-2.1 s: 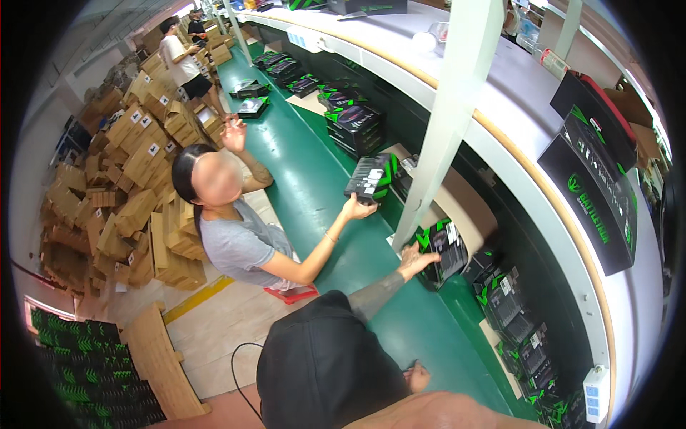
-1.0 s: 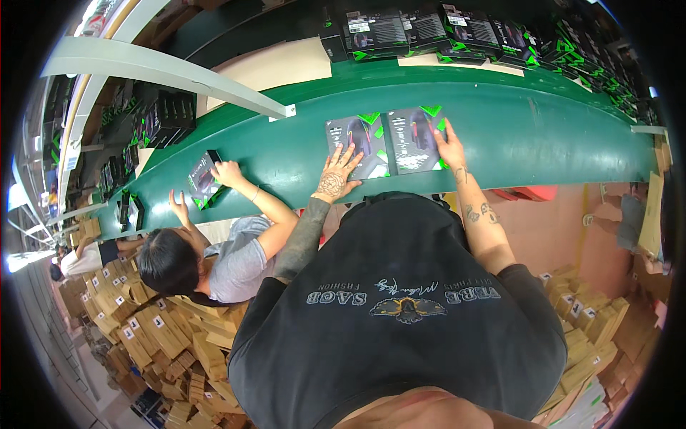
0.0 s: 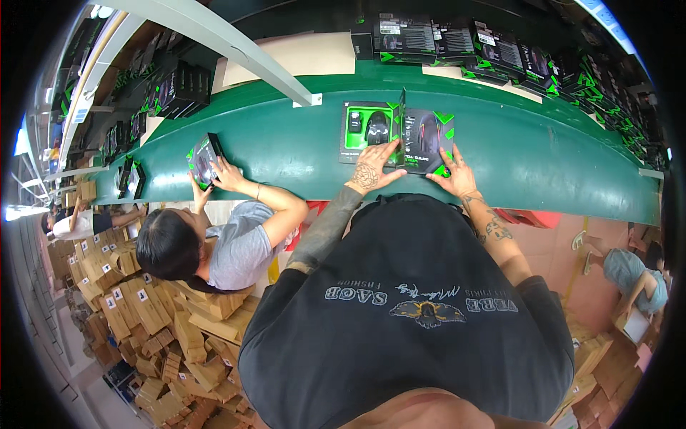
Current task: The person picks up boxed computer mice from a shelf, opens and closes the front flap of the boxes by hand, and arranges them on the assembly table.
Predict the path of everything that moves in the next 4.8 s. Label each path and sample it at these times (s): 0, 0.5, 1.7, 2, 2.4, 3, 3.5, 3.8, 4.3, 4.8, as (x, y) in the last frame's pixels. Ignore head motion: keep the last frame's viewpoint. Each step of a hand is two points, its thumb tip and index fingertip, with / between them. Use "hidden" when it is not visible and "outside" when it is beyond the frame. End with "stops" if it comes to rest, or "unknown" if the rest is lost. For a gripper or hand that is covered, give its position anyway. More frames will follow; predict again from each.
black and green mouse box: (370, 133) (367, 130) (373, 139) (364, 145) (357, 147) (339, 176) (330, 120) (321, 71) (249, 100) (246, 74)
black and green mouse box: (428, 142) (429, 137) (427, 137) (410, 143) (381, 149) (362, 166) (384, 132) (276, 144) (214, 88) (238, 73)
left hand: (403, 173)/(395, 140) (404, 153)/(399, 121) (355, 153)/(345, 144) (342, 153)/(352, 149) (364, 168)/(346, 156) (340, 197)/(319, 171) (353, 166)/(333, 135) (254, 189)/(253, 162) (204, 116)/(202, 121) (299, 111)/(269, 118)
right hand: (430, 176)/(443, 145) (463, 158)/(465, 161) (451, 144)/(455, 138) (439, 151)/(442, 141) (399, 149)/(400, 153) (397, 154)/(385, 154) (427, 143)/(415, 127) (385, 175)/(389, 126) (410, 195)/(408, 166) (440, 185)/(442, 182)

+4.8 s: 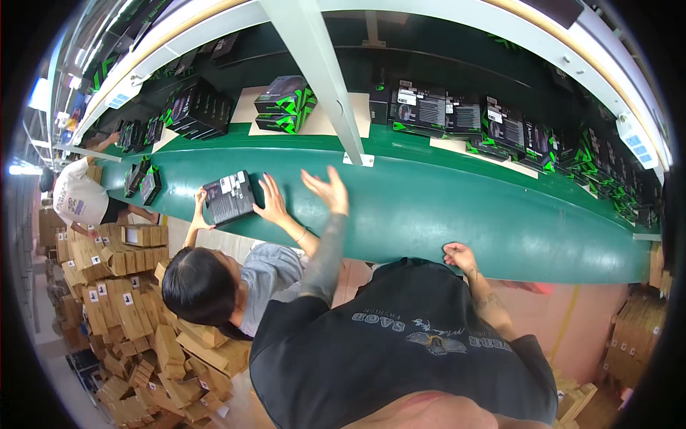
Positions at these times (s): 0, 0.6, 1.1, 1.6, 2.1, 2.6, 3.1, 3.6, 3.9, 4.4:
black and green mouse box: hidden hidden hidden hidden (405, 109) (421, 172) (424, 219) (420, 219) (415, 216) (415, 216)
black and green mouse box: hidden (409, 105) (411, 104) (414, 103) (417, 102) (469, 170) (548, 254) (548, 254) (529, 253) (511, 249)
black and green mouse box: hidden (370, 90) (412, 109) (417, 109) (433, 105) (473, 184) (481, 234) (517, 237) (498, 230) (498, 231)
left hand: (335, 166)/(306, 167) (385, 101)/(350, 95) (433, 141)/(429, 117) (379, 97)/(381, 101) (396, 97)/(391, 108) (423, 186)/(414, 172) (435, 246)/(416, 224) (426, 254)/(416, 216) (450, 261)/(453, 222) (453, 255)/(450, 220)
right hand: (446, 247)/(447, 244) (461, 248)/(457, 253) (466, 231)/(462, 238) (428, 111)/(429, 113) (446, 104)/(436, 107) (488, 192)/(473, 188) (501, 240)/(503, 225) (530, 242)/(532, 235) (506, 245)/(523, 228) (508, 246)/(520, 232)

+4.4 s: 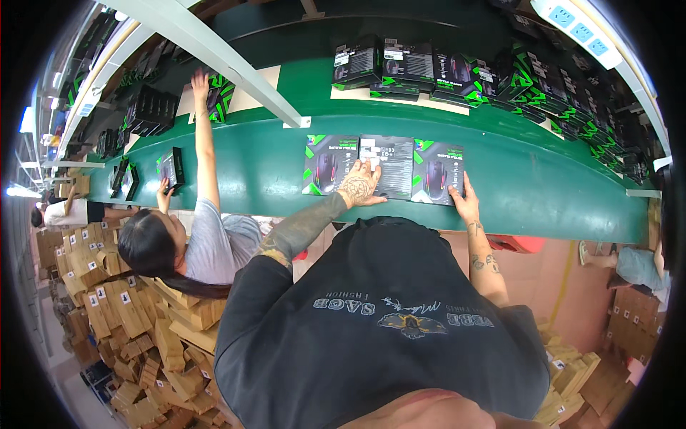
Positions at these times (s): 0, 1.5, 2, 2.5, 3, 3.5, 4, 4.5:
black and green mouse box: (386, 166) (396, 113) (398, 163) (390, 172) (396, 172) (388, 180) stops
black and green mouse box: (437, 173) (438, 174) (460, 178) (441, 169) (444, 172) (449, 184) (443, 181) (444, 181)
left hand: (384, 201)/(376, 166) (388, 124)/(388, 88) (388, 154)/(391, 132) (386, 207)/(402, 173) (357, 187)/(352, 189) (358, 232)/(357, 224) (356, 213)/(349, 182) (316, 180)/(307, 170)
right hand: (451, 187)/(466, 171) (458, 185)/(467, 176) (485, 178)/(488, 174) (455, 186)/(471, 176) (452, 177)/(454, 181) (408, 242)/(416, 231) (464, 204)/(478, 191) (451, 198)/(471, 189)

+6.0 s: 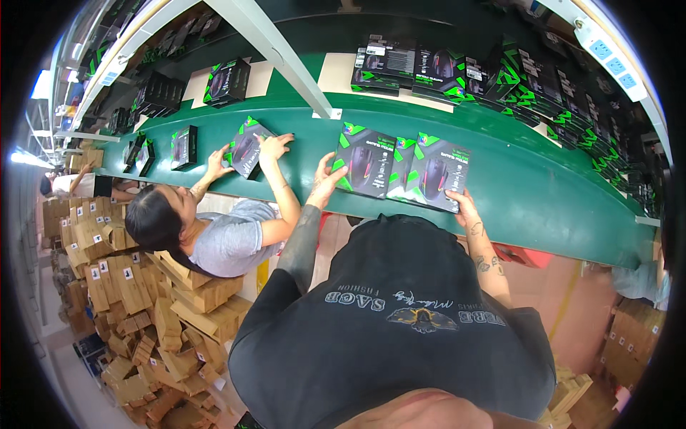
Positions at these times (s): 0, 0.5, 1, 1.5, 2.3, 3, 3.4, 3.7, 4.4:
black and green mouse box: (363, 161) (409, 171) (404, 172) (222, 103) (238, 64) stops
black and green mouse box: (402, 168) (426, 184) (403, 196) (178, 139) (285, 84) (285, 84) (285, 84) hidden hidden
black and green mouse box: (438, 173) (453, 181) (445, 174) (433, 183) (448, 197) (444, 193) (433, 213) (313, 308) (249, 308)
left hand: (348, 170)/(336, 153) (407, 183)/(385, 171) (407, 184)/(385, 160) (225, 139)/(194, 144) (274, 100)/(261, 103) (387, 269)/(378, 262) (333, 328)/(334, 329) (332, 343)/(335, 342) (332, 361)/(335, 361)
right hand: (450, 192)/(451, 182) (475, 201)/(467, 194) (464, 192)/(452, 181) (458, 196)/(448, 190) (466, 217)/(460, 207) (451, 200)/(453, 166) (434, 225)/(435, 192) (332, 310)/(307, 293) (245, 303)/(248, 286)

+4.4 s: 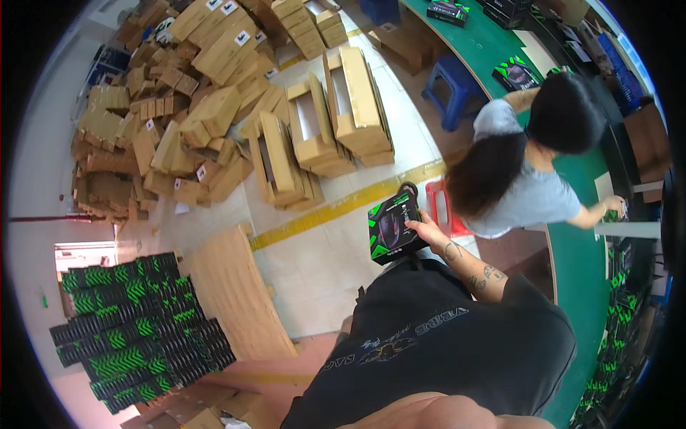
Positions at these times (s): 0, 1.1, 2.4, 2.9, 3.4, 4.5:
black and green mouse box: (397, 226) (518, 40) (488, 21) (487, 35) (490, 37) (491, 27)
black and green mouse box: hidden outside outside (437, 9) (441, 31) hidden
black and green mouse box: hidden outside outside outside outside (442, 12)
left hand: (357, 328)/(354, 329) (424, 53)/(430, 49) outside (432, 19)/(440, 6) (415, 1)/outside (422, 6)/(424, 8)
right hand: (409, 222)/(417, 210) (530, 92)/(544, 98) (482, 66)/(492, 77) (488, 76)/(496, 89) (490, 76)/(497, 92) (487, 70)/(494, 84)

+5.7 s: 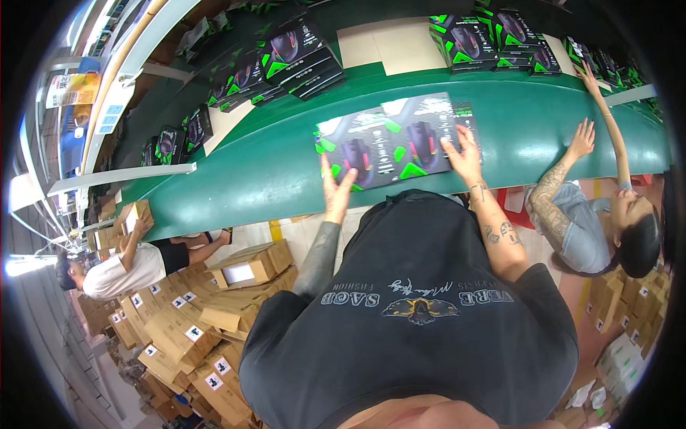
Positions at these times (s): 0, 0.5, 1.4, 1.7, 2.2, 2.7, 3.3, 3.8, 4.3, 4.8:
black and green mouse box: (464, 129) (464, 129) (464, 135) (451, 138) (490, 127) (415, 137) (411, 138) (413, 137) (420, 140) (421, 135)
black and green mouse box: (418, 134) (398, 143) (406, 142) (406, 142) (406, 142) (357, 142) hidden hidden hidden hidden
black and green mouse box: (354, 148) (341, 157) (345, 152) (344, 153) (348, 150) stops
left hand: (356, 171)/(326, 154) (338, 173)/(320, 162) (333, 168)/(316, 159) (331, 152)/(314, 143) (340, 149)/(329, 143) (307, 149)/(319, 147) (325, 157)/(326, 148) (327, 154)/(330, 150) (338, 154)/(332, 145) (334, 152)/(328, 142)
right hand: (442, 143)/(452, 128) (418, 160)/(429, 131) (440, 140)/(454, 124) (462, 141)/(471, 139) (498, 138)/(513, 116) (387, 157)/(392, 126) (391, 189)/(383, 149) (395, 188)/(387, 150) (440, 134)/(446, 127) (440, 131)/(443, 129)

